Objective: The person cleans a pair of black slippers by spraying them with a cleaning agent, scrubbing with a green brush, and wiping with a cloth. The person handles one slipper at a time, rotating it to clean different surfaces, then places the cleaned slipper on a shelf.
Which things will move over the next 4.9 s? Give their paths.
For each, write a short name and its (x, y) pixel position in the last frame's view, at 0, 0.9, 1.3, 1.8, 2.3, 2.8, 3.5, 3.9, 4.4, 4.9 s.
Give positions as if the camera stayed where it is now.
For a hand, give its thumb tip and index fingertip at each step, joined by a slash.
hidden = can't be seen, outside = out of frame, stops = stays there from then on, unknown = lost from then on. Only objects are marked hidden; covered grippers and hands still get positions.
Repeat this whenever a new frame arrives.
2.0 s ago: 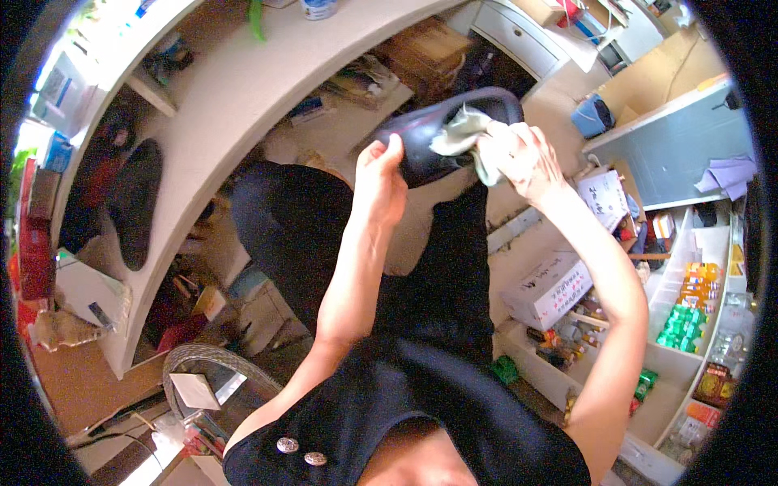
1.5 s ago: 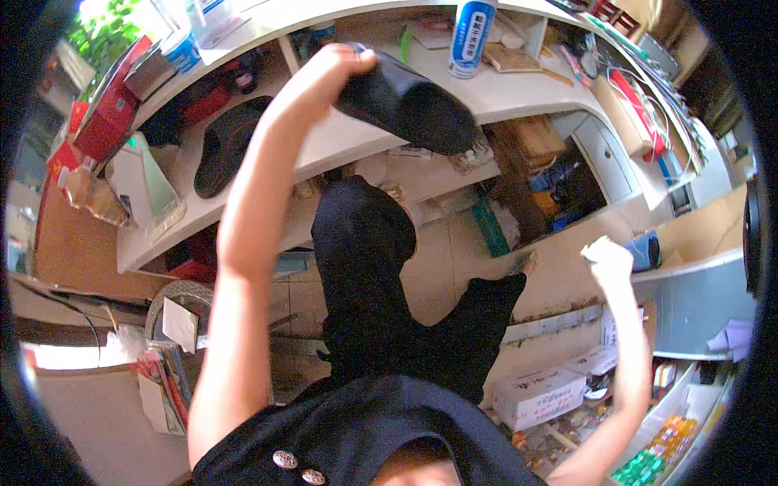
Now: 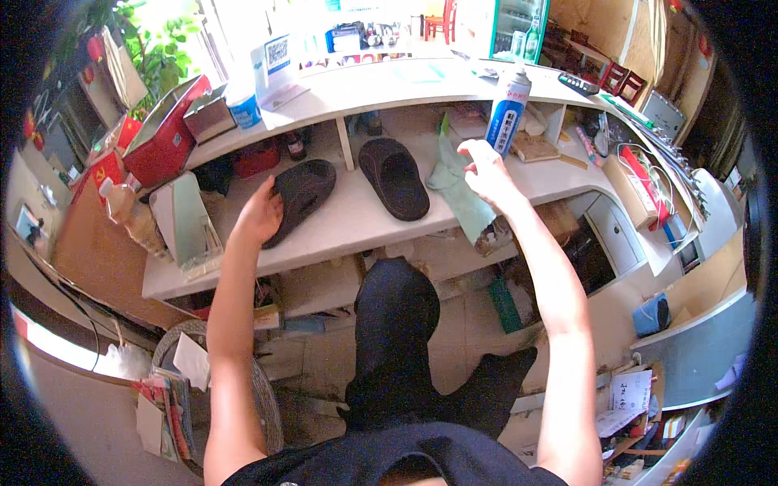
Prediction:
black slipper: (299, 197) (496, 232) (532, 278) (533, 285) (524, 299) (523, 287) (514, 280) (520, 280) (525, 286) (531, 287)
pale green cloth: (459, 185) (459, 185) (459, 185) (459, 185) (459, 185) (459, 185) (459, 185) (459, 185) (459, 185) (477, 119)
blue and white spray can: (507, 115) (563, 326) (552, 363) (537, 363) (546, 368) (526, 377) (582, 222) (507, 136) (477, 128) (477, 128)
left hand: (271, 176)/(283, 180) (456, 227)/(486, 220) (499, 272)/(530, 270) (508, 286)/(532, 284) (523, 338)/(536, 313) (504, 299)/(519, 273) (494, 276)/(514, 270) (511, 288)/(524, 283) (512, 289)/(526, 286) (521, 294)/(533, 294)
right hand: (466, 173)/(461, 153) (676, 372)/(695, 316) (544, 346)/(589, 318) (532, 338)/(560, 310) (540, 342)/(564, 310) (520, 352)/(547, 325) (607, 196)/(658, 174) (516, 100)/(547, 80) (511, 128)/(541, 96) (480, 129)/(486, 120)

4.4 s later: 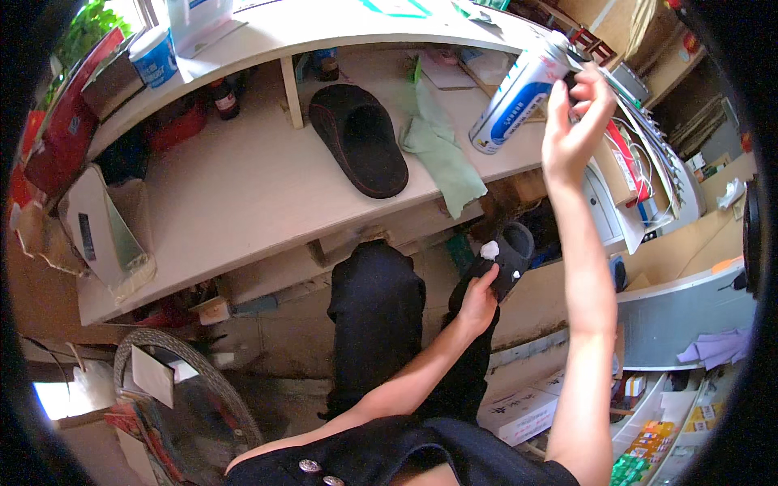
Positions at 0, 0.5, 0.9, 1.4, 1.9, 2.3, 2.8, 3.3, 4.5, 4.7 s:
black slipper: (504, 258) (511, 260) (502, 279) (517, 273) (532, 283) (521, 290) (511, 291) (532, 287) (534, 295) (534, 289)
pale green cloth: (440, 152) (469, 68) (472, 112) stops
green brush: (417, 69) (417, 69) (425, 73) (593, 252) (532, 320) (566, 300) (582, 290) (543, 310) (572, 286) (570, 281)
left hand: (494, 264)/(507, 259) (504, 270)/(516, 269) (502, 274)/(519, 272) (495, 260)/(515, 253) (506, 280)/(527, 274) (523, 305)/(536, 289) (525, 327)/(530, 312) (528, 337)/(539, 294) (501, 309)/(509, 307) (505, 312)/(534, 282)
right hand: (525, 89)/(568, 60) (470, 80)/(477, 69) (411, 96)/(432, 92) (587, 286)/(593, 265) (531, 339)/(546, 317) (559, 327)/(569, 306) (563, 324)/(567, 304) (552, 329)/(560, 310) (538, 328)/(554, 305) (552, 316)/(567, 292)

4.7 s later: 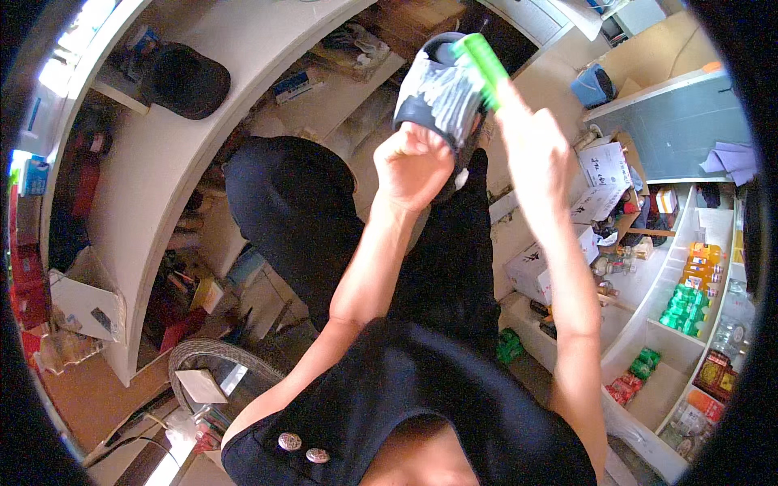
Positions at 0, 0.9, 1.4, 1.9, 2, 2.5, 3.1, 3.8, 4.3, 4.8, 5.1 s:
black slipper: (440, 100) (443, 111) (433, 107) (428, 107) (430, 118) (430, 124) (449, 113) (448, 122) (446, 112) (431, 105) (431, 104)
green brush: (485, 69) (472, 83) (436, 142) (429, 128) (480, 57) (467, 60) (416, 146) (497, 70) (507, 87) (485, 103) (480, 111)
left hand: (413, 145)/(439, 93) (440, 167)/(459, 112) (451, 175)/(471, 134) (471, 150)/(459, 112) (475, 149)/(464, 108) (468, 143)/(463, 105) (472, 165)/(468, 160) (473, 167)/(469, 131) (446, 143)/(442, 99) (417, 128)/(429, 96) (424, 131)/(428, 99)
right hand: (498, 127)/(498, 89) (487, 150)/(495, 137) (489, 154)/(491, 142) (490, 121)/(493, 98) (493, 116)/(492, 91) (485, 114)/(488, 95) (459, 167)/(462, 156) (503, 135)/(512, 111) (528, 130)/(525, 113) (516, 143)/(516, 113) (508, 150)/(514, 125)

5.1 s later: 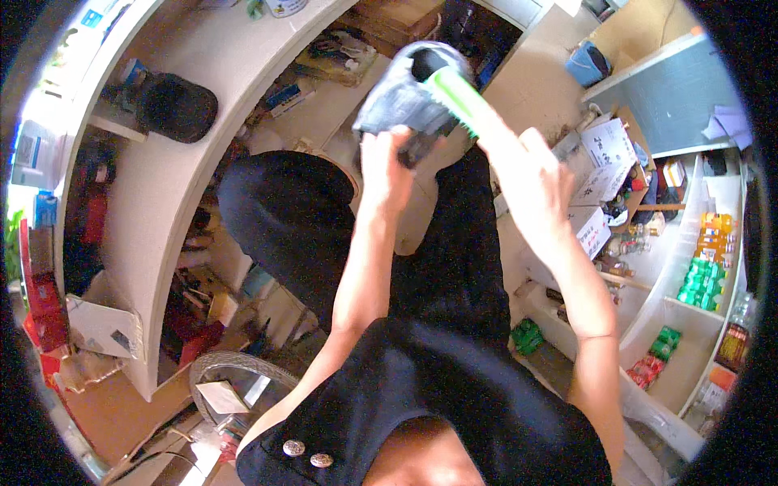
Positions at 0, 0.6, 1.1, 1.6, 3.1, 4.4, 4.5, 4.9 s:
black slipper: (411, 101) (409, 107) (416, 119) (404, 120) (405, 116) (387, 86) (401, 87) (399, 71)
blue and white spray can: (286, 6) (286, 6) (286, 6) (286, 6) (481, 176) outside outside outside
green brush: (459, 101) (435, 122) (424, 103) (296, 51) (227, 43) stops
left hand: (407, 129)/(409, 97) (435, 144)/(431, 114) (455, 168)/(446, 129) (401, 139)/(402, 136) (372, 132)/(392, 107) (361, 85)/(370, 65) (374, 86)/(385, 67) (378, 76)/(394, 57)
right hand: (493, 136)/(496, 110) (468, 151)/(470, 121) (480, 129)/(500, 119) (308, 54)/(314, 59) (455, 145)/(465, 92) unknown

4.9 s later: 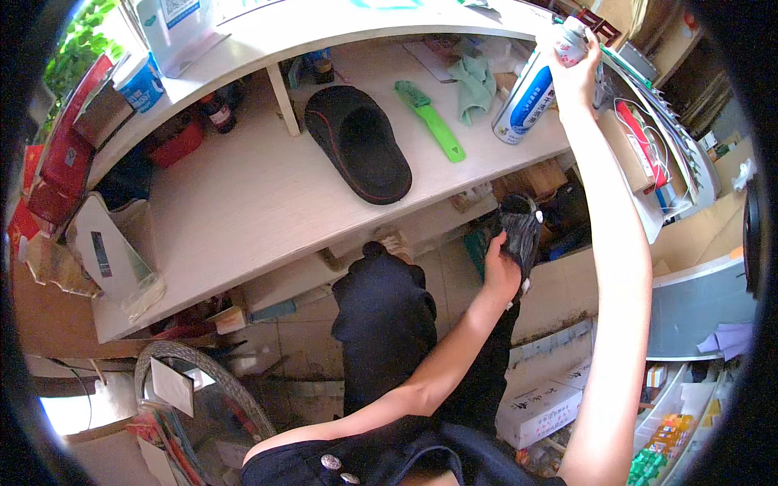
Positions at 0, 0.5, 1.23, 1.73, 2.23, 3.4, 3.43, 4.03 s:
black slipper: (519, 237) (498, 246) (516, 239) (498, 239) (495, 244) (552, 291) (554, 292) (557, 281)
blue and white spray can: (536, 85) (515, 136) stops
green brush: (432, 122) (428, 108) (548, 357) (511, 324) (489, 329) (584, 302) (597, 285) (610, 259)
left hand: (503, 232)/(519, 222) (503, 239)/(511, 232) (491, 218)/(507, 204) (462, 221)/(482, 203) (463, 221)/(485, 206) (538, 264)/(555, 266) (540, 264)/(558, 267) (560, 301)/(561, 274)
right hand: (542, 47)/(588, 34) (441, 130)/(448, 110) (537, 378)/(551, 366) (502, 349)/(522, 334) (495, 350)/(504, 335) (582, 321)/(595, 306) (588, 315)/(601, 299) (612, 286)/(614, 272)

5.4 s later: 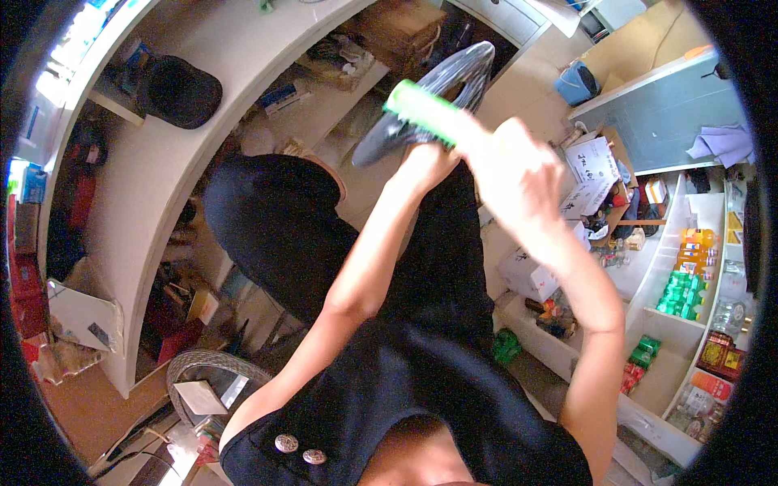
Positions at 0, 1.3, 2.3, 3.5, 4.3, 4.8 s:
black slipper: (432, 103) (410, 93) (435, 95) (367, 64) (391, 49) (427, 70)
green brush: (425, 113) (422, 74) (463, 42) (419, 25) (396, 18) (485, 45)
left hand: (469, 139)/(464, 113) (428, 146)/(420, 143) (427, 150)/(425, 149) (389, 58)/(376, 29) (387, 45)/(368, 24) (414, 59)/(394, 38)
right hand: (479, 145)/(469, 126) (462, 103)/(451, 80) (458, 86)/(477, 44) (442, 76)/(442, 40) (422, 61)/(424, 32) (461, 87)/(491, 41)

